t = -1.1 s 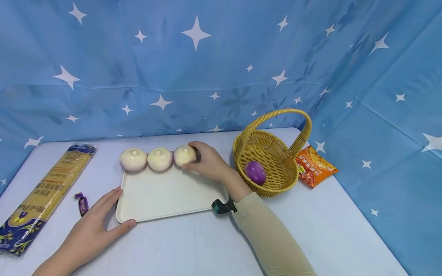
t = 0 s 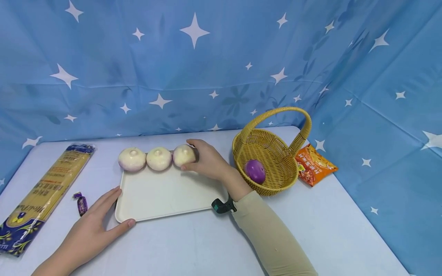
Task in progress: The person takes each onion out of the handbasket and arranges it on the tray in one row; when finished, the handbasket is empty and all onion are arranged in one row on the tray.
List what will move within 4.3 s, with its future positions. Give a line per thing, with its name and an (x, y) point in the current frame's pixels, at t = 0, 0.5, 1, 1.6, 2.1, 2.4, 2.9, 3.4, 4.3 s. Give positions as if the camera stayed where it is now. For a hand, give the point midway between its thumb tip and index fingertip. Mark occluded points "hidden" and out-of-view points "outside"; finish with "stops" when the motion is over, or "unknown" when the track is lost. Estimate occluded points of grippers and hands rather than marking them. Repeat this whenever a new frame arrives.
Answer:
white and purple onion: (255, 171) (255, 171) (255, 171) (255, 171) (255, 171) (255, 171) (255, 171) (255, 171) (273, 173)
right hand: (186, 154) (185, 152) (181, 152) (182, 154) (184, 159) (195, 161) (220, 165) (240, 171) (270, 171)

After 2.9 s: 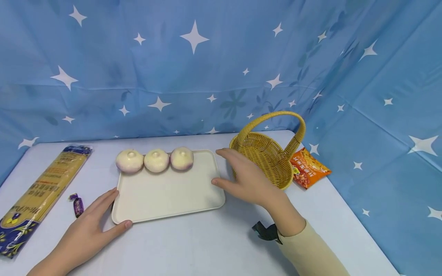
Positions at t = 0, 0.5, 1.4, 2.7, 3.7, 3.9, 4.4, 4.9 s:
white and purple onion: (251, 173) (251, 173) (269, 175) (268, 174) (267, 166) (263, 169) (249, 171) (212, 170)
right hand: (217, 166) (237, 173) (266, 173) (265, 176) (261, 166) (257, 170) (244, 171) (209, 169)

